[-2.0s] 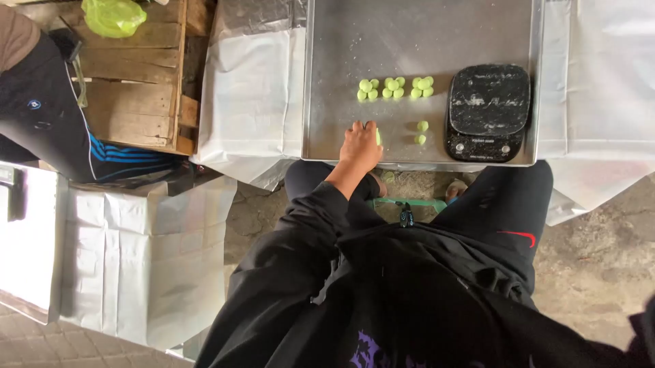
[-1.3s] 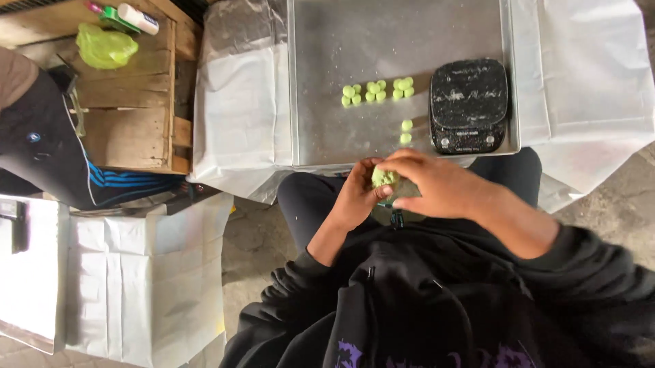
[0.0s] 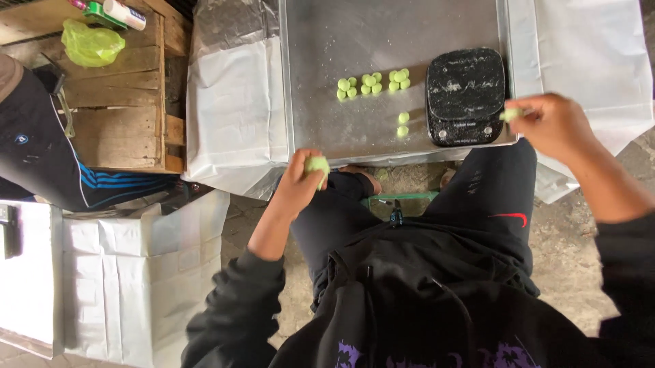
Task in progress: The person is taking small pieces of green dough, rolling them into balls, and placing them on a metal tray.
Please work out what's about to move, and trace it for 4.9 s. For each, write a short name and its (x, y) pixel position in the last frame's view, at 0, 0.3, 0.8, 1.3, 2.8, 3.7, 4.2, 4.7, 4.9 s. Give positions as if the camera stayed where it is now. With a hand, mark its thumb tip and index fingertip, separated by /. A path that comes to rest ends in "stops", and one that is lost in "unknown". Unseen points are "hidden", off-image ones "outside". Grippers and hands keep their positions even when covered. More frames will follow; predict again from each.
large green dough lump: (317, 168) (347, 134) (349, 143) stops
small green dough piece: (510, 114) (474, 81) (422, 137) (393, 171) (397, 181) (397, 176) (398, 176) stops
left hand: (322, 169)/(323, 157) (352, 140)/(340, 124) (396, 160)/(389, 133) (390, 176)/(389, 173) (399, 181)/(396, 178) (399, 180)/(396, 171) (397, 177)/(397, 175) (399, 180)/(399, 173) (402, 179)/(403, 173)
right hand: (507, 120)/(502, 104) (473, 87)/(477, 79) (427, 139)/(429, 132) (396, 180)/(398, 170) (404, 183)/(400, 178) stops

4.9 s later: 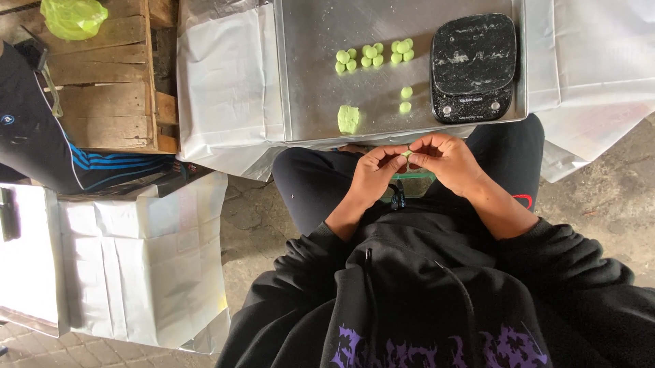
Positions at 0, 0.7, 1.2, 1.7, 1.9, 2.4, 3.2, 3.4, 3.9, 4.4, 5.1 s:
small green dough piece: (406, 153) (408, 152) (412, 160) (431, 138) (429, 138) (413, 153) (407, 148) (409, 151) (405, 149) (406, 152) hidden
left hand: (405, 155)/(406, 149) (402, 155)/(403, 147) (404, 161)/(405, 160) (345, 123)/(345, 118) (351, 124)/(349, 119) (406, 155)/(407, 142) (403, 151)/(401, 140) (405, 151)/(406, 145) (400, 151)/(401, 146) (399, 151)/(399, 149) (355, 144)/(358, 140)
right hand: (405, 160)/(407, 151) (408, 162)/(408, 145) (412, 165)/(410, 153) (431, 144)/(432, 127) (431, 143)/(432, 128) (413, 154)/(414, 146) (413, 152)/(415, 142) (413, 150)/(415, 143) (412, 152)/(411, 143) (410, 156)/(407, 147) (371, 128)/(368, 120)

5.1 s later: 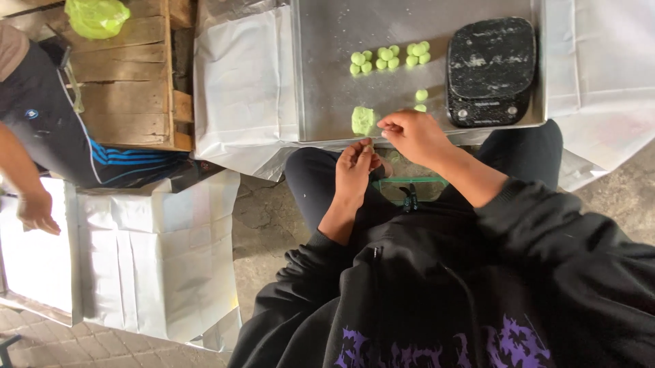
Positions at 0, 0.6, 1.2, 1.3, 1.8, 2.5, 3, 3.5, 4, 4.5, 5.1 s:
small green dough piece: hidden hidden hidden (404, 117) (399, 145) (404, 163) (411, 166) (410, 158) (414, 159) stops
left hand: (369, 148)/(371, 144) (357, 126)/(359, 124) (360, 120)/(360, 118) (358, 118)/(355, 115) (366, 150)/(370, 125) (401, 168)/(400, 158) (407, 171)/(408, 159) (406, 164)/(406, 155) (404, 163)/(408, 157) (406, 162)/(411, 154) (408, 162)/(410, 150)
right hand: (385, 133)/(382, 124) (362, 124)/(362, 121) (399, 111)/(396, 105) (407, 119)/(406, 111) (404, 145)/(404, 137) (409, 167)/(410, 159) (416, 169)/(417, 156) (419, 161)/(419, 150) (412, 163)/(416, 150) (417, 162)/(419, 151) (418, 163)/(418, 151)

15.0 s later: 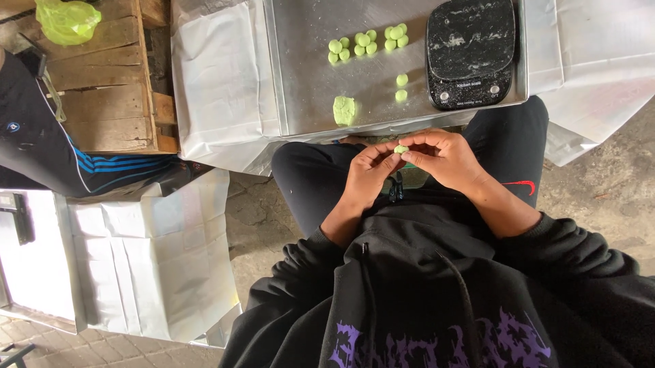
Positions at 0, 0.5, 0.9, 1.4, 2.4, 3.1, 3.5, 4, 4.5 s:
right hand: (402, 155)/(401, 141) (414, 145)/(414, 136) (405, 150)/(402, 141) (400, 155)/(401, 137) (413, 147)/(408, 140) (411, 147)/(409, 138) (407, 147)/(405, 134) (400, 148)/(398, 133) (400, 153)/(399, 143)

